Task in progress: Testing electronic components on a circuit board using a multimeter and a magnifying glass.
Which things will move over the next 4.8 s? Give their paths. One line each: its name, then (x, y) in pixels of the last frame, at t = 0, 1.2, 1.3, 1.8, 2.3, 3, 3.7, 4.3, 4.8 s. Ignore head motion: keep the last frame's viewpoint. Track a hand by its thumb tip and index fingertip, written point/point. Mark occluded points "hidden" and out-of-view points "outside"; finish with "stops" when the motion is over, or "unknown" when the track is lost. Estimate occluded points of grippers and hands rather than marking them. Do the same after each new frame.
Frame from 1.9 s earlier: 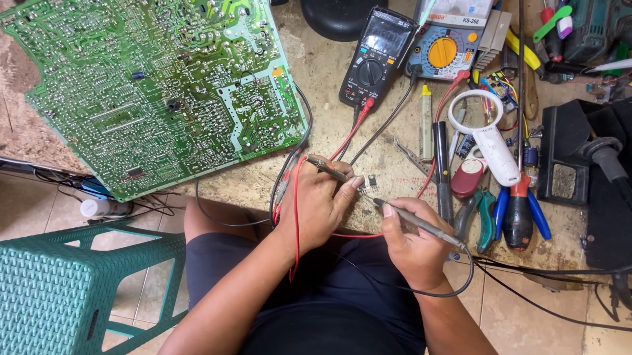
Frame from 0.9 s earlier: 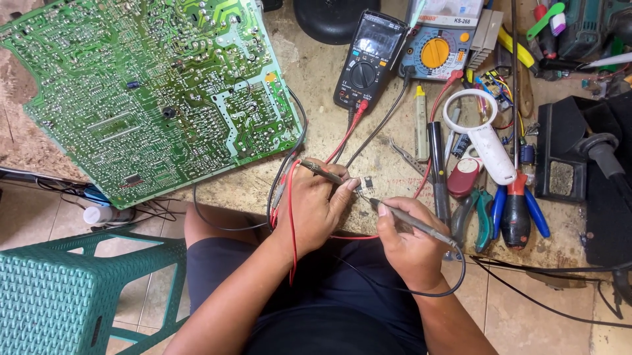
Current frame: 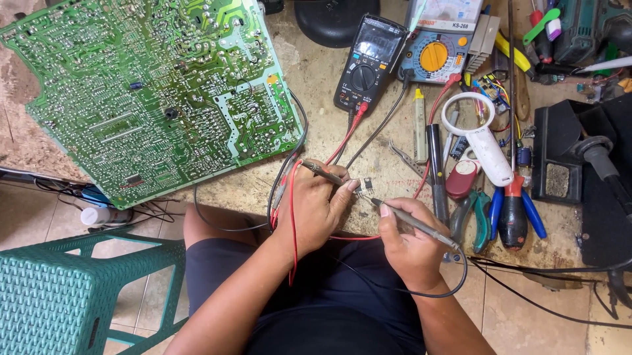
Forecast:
multimeter probe with red lead: (326, 175) (323, 173) (320, 172) (335, 166) (339, 167) (341, 168) (340, 167) stops
multimeter probe with black lead: (409, 219) (415, 221) (423, 221) (428, 220) (425, 220) (415, 218) stops
left hand: (354, 184)/(346, 182) (354, 183)/(345, 182) (353, 182)/(345, 182) (366, 179)/(359, 179) (366, 179)/(359, 179) (367, 180)/(359, 178) stops
right hand: (384, 208)/(386, 204) (388, 207)/(390, 203) (394, 206)/(395, 201) (401, 203)/(406, 198) (400, 203)/(404, 200) (391, 204)/(391, 202) stops

